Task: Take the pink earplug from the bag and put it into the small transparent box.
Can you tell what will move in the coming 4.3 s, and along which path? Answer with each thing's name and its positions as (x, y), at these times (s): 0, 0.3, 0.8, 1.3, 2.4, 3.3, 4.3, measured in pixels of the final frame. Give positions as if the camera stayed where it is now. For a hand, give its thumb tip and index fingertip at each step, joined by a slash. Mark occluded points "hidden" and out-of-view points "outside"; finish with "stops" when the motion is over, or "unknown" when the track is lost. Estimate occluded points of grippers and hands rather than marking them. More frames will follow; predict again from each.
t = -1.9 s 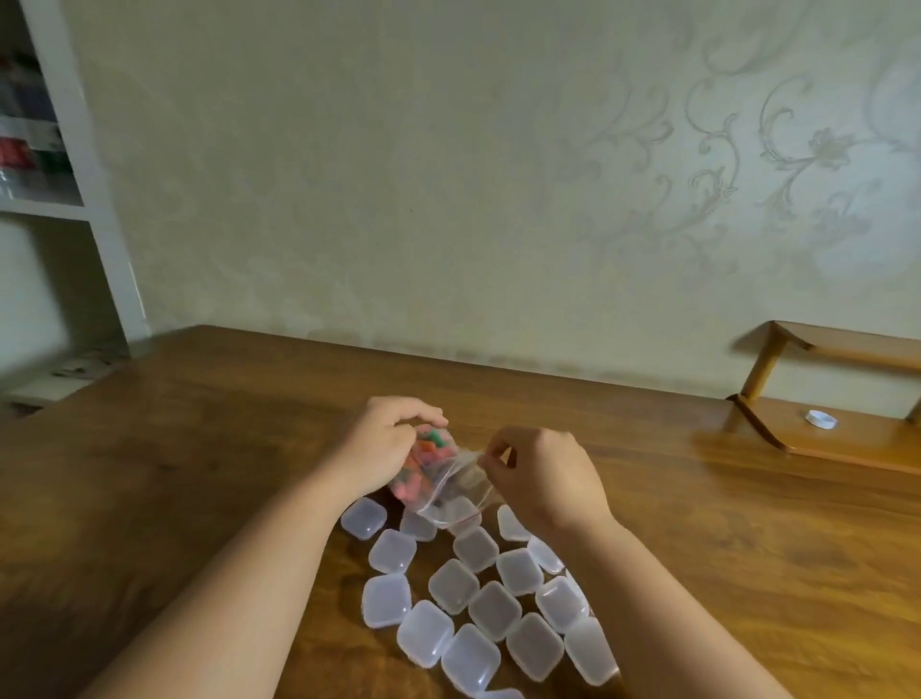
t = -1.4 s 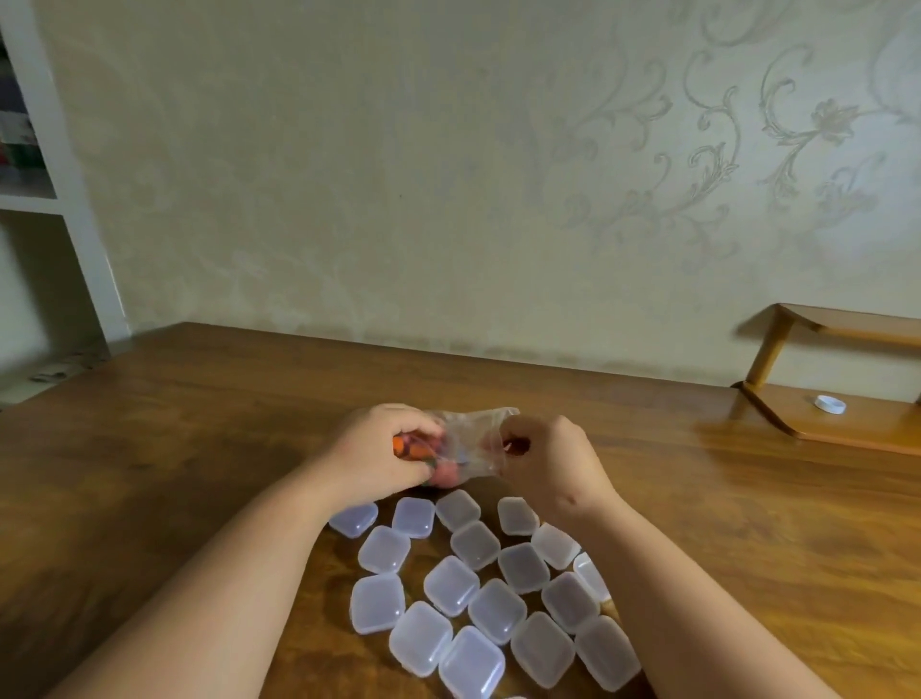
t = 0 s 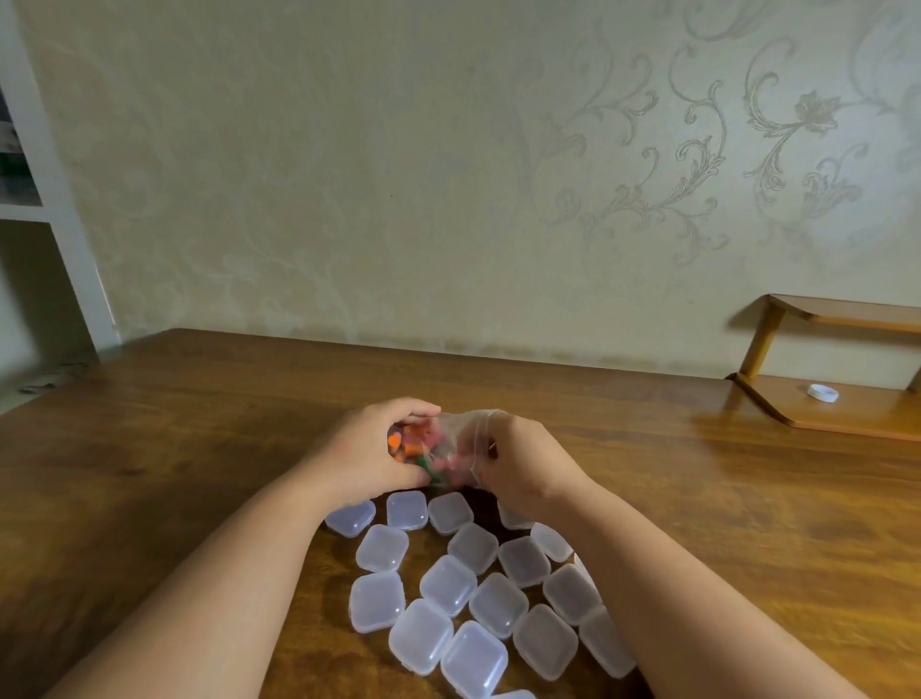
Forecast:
clear zip bag of colorful earplugs: (439, 448) (439, 447) (432, 450) (438, 451) (376, 430) stops
small transparent box: (450, 513) (450, 513) (450, 513) (450, 513) (450, 513) (450, 513) (482, 415)
left hand: (430, 472)/(442, 402) (426, 468)/(438, 403) (424, 466)/(438, 409) (429, 468)/(446, 419) (504, 448)/(522, 422) (442, 520)/(485, 483) (483, 442)/(496, 389)
right hand: (460, 457)/(460, 449) (477, 446)/(469, 435) (448, 465)/(460, 454) (468, 467)/(471, 447) (518, 447)/(511, 443) (530, 435)/(523, 432) (515, 458)/(512, 460)

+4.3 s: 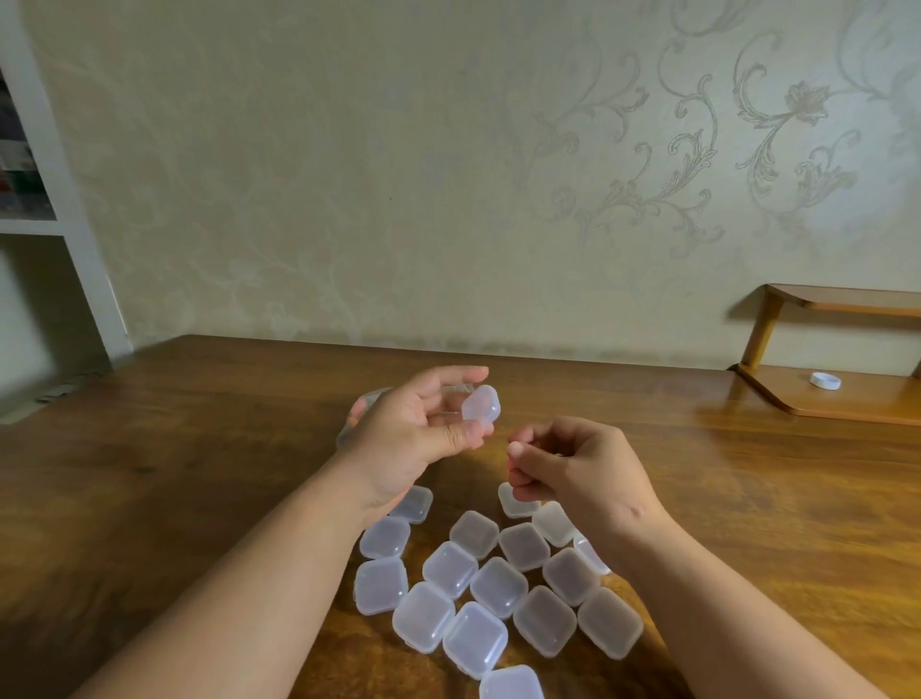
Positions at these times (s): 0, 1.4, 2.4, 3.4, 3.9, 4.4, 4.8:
pink foam earplugs: hidden (505, 462) (503, 461) (504, 459) (516, 437) (529, 414) (491, 429)
small transparent box: (481, 406) (492, 428) (493, 432) (488, 426) (475, 420) (474, 431) (472, 429)
left hand: (481, 431)/(492, 378) (492, 443)/(495, 399) (490, 452)/(493, 418) (489, 443)/(483, 416) (443, 390)/(472, 370) (489, 443)/(497, 386) (497, 439)/(499, 390)
right hand: (512, 446)/(510, 448) (502, 436)/(499, 450) (502, 440)/(500, 458) (500, 435)/(492, 453) (508, 442)/(503, 451) (528, 407)/(533, 405) (494, 430)/(499, 425)

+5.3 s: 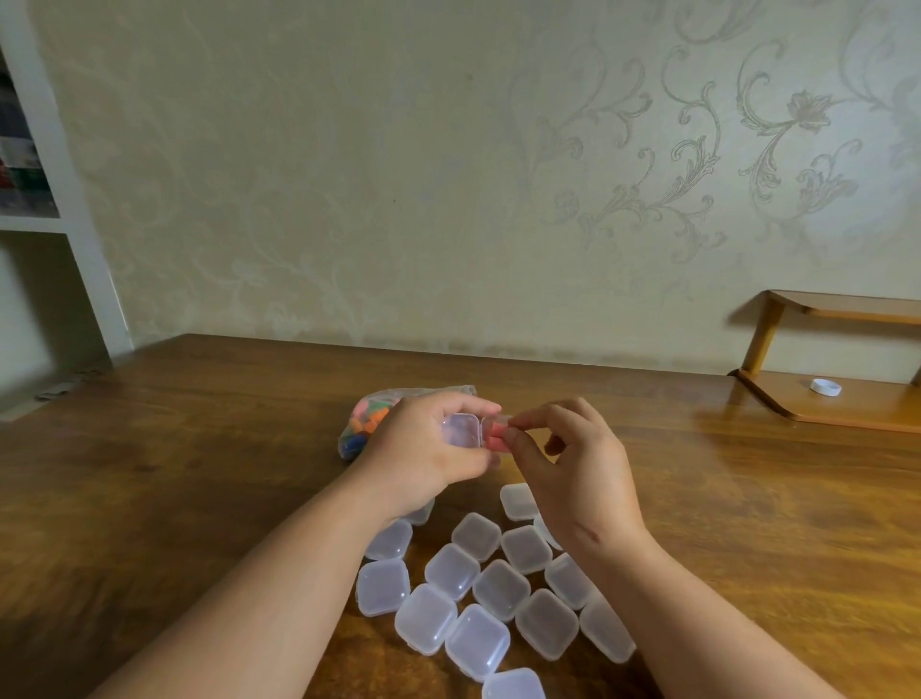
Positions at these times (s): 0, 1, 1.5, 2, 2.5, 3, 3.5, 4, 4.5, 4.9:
clear zip bag of colorful earplugs: (389, 414) (389, 414) (418, 417) (410, 413) (399, 417) (397, 416) (395, 417) (406, 419) (409, 423) (405, 432)
pink foam earplugs: (495, 434) (512, 432) (473, 485) (459, 498) stops
small transparent box: (476, 431) (515, 429) (473, 480) (458, 496) stops
pink foam earplugs: hidden hidden hidden hidden hidden hidden hidden (445, 413) (503, 414) (509, 436)
left hand: (500, 442)/(503, 392) (465, 392)/(479, 378) (390, 406)/(413, 380) (370, 406)/(380, 380) (384, 412)/(395, 388) (385, 414)/(394, 395) (386, 415)/(395, 395) (391, 416)/(396, 403) (468, 402)/(486, 385) (498, 431)/(506, 422)
right hand: (499, 428)/(504, 420) (513, 421)/(522, 417) (461, 468)/(482, 458) (490, 414)/(472, 401) (433, 444)/(438, 437) (436, 426)/(436, 423) (419, 427)/(426, 431) (445, 407)/(439, 402) (494, 405)/(501, 423) (514, 441)/(513, 436)

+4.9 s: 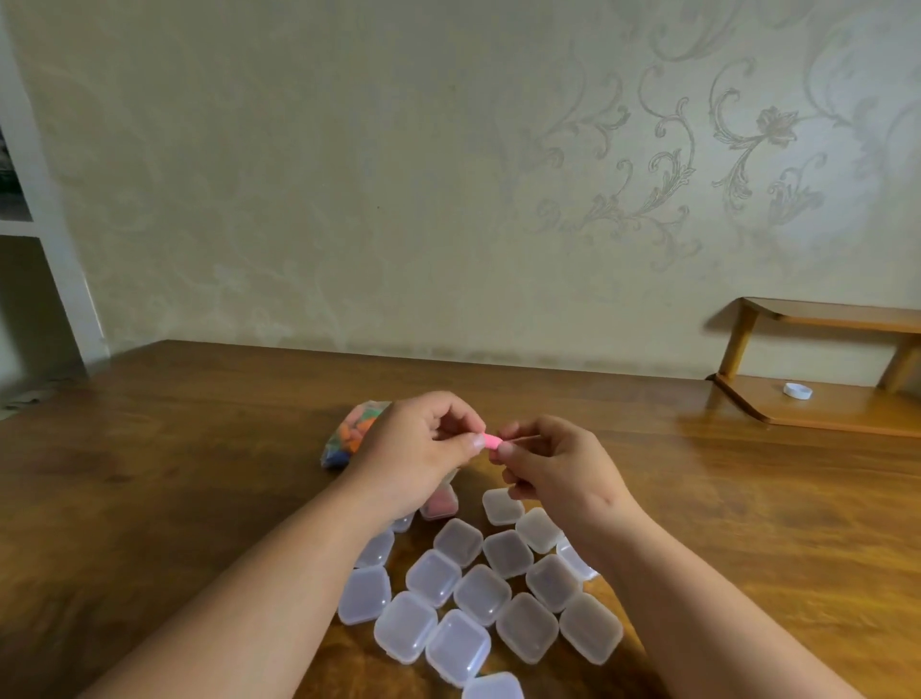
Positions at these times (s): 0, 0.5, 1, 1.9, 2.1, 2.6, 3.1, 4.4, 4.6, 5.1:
pink foam earplugs: (491, 441) (496, 444) (527, 438) (497, 463) (493, 468) (491, 455) (498, 465) (509, 426) (499, 421) (485, 434)
small transparent box: (502, 506) (502, 506) (502, 506) (476, 425) (481, 433) (471, 441) (480, 435) (467, 441) (466, 444) (466, 433)
left hand: (481, 436)/(488, 426) (486, 435)/(491, 423) (502, 506)/(517, 485) (473, 441)/(478, 413) (483, 451)/(486, 424) (474, 460)/(497, 425) (481, 455)/(479, 430) (475, 456)/(487, 403) (482, 453)/(490, 407) (495, 443)/(493, 393)
right hand: (496, 446)/(495, 441) (495, 450)/(499, 431) (524, 428)/(531, 430) (497, 428)/(487, 457) (489, 441)/(487, 463) (497, 436)/(483, 452) (495, 428)/(488, 458) (515, 422)/(509, 411) (506, 422)/(503, 410) (493, 425)/(489, 420)

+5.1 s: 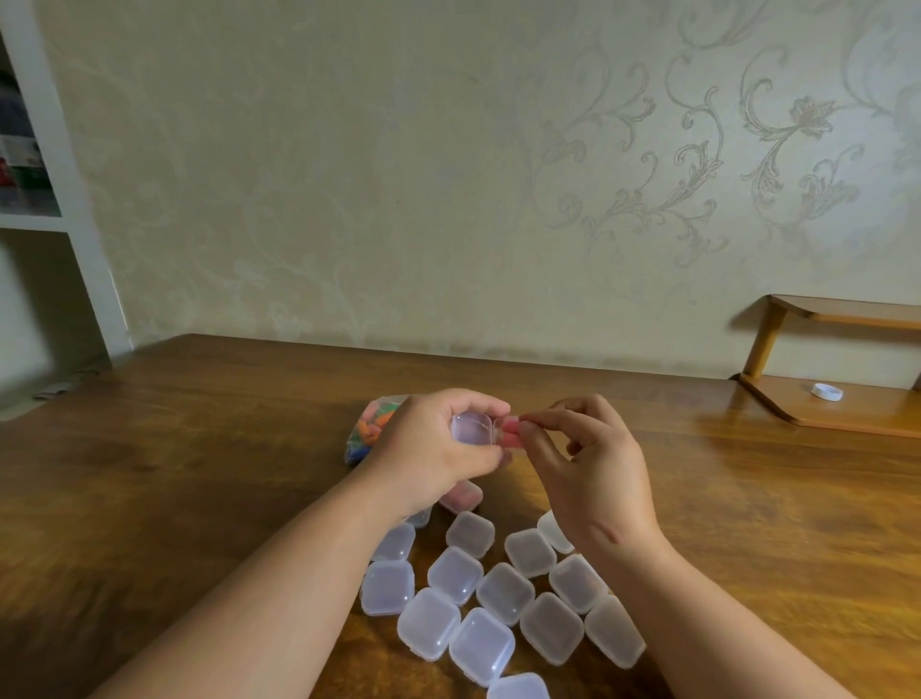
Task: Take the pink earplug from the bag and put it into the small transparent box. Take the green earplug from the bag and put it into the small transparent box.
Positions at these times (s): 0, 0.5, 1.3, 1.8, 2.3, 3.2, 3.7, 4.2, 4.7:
clear zip bag of colorful earplugs: (381, 425) (381, 425) (381, 425) (381, 425) (425, 430) (410, 428) (418, 425) (410, 421) (410, 421)
pink foam earplugs: (509, 431) (510, 438) (515, 431) (530, 455) (504, 505) stops
small transparent box: (489, 429) (493, 438) (514, 433) (528, 452) (503, 502) stops
green foam earplugs: hidden hidden hidden hidden hidden hidden (463, 420) (527, 431) (524, 443)
left hand: (518, 441)/(516, 390) (516, 437)/(519, 390) (494, 426)/(517, 400) (402, 397)/(430, 375) (388, 420)/(408, 395) (381, 432)/(406, 400) (398, 441)/(403, 412) (488, 423)/(501, 410) (510, 454)/(515, 432)
right hand: (515, 423)/(511, 417) (516, 425)/(526, 434) (539, 411)/(526, 416) (527, 435)/(532, 432) (524, 438)/(526, 439) (425, 471)/(418, 446) (467, 422)/(457, 402) (534, 434)/(530, 421) (533, 440)/(533, 429)

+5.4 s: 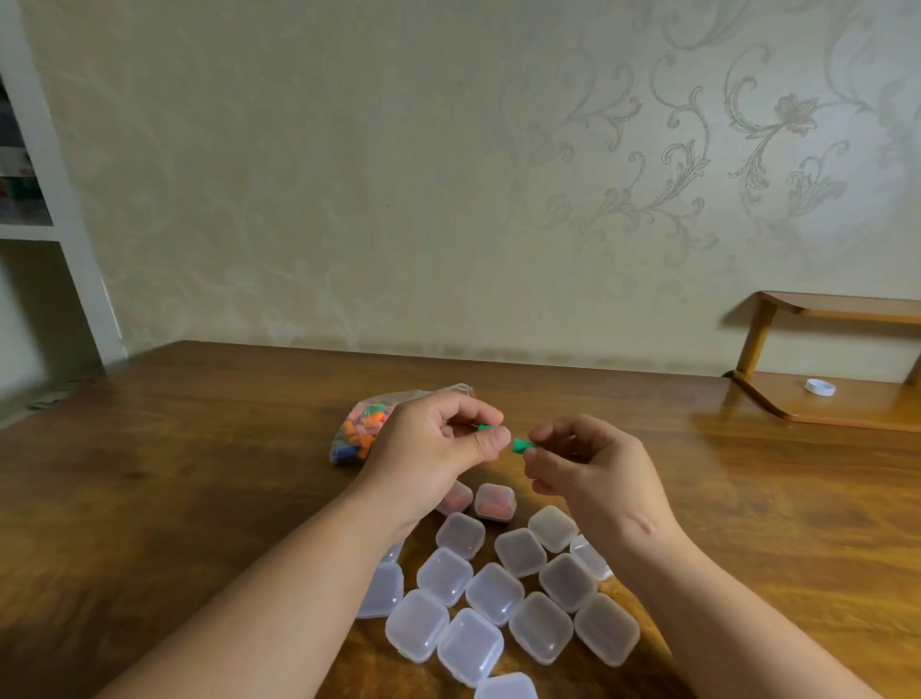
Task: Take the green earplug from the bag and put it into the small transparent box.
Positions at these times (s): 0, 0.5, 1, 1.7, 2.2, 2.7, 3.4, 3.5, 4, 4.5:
green foam earplugs: (515, 442) (513, 452) (521, 449) (526, 451) (516, 469) (517, 466) (512, 473) (512, 473) (522, 470) (541, 430)
small transparent box: (460, 536) (460, 536) (460, 536) (466, 529) (489, 434) (481, 436) (496, 434) (495, 434) (493, 430) (478, 438)
left hand: (500, 434)/(504, 414) (499, 437)/(508, 423) (479, 456)/(476, 454) (494, 514)/(478, 483) (486, 448)/(482, 428) (497, 459)/(493, 415) (492, 457)/(494, 424) (495, 459)/(498, 426) (469, 408)/(496, 385) (494, 450)/(506, 405)
right hand: (525, 451)/(527, 437) (512, 455)/(523, 431) (527, 444)/(529, 435) (532, 445)/(531, 435) (525, 454)/(508, 449) (522, 443)/(507, 443) (507, 436)/(498, 453) (506, 438)/(498, 450) (517, 440)/(511, 449) (549, 427)/(541, 417)

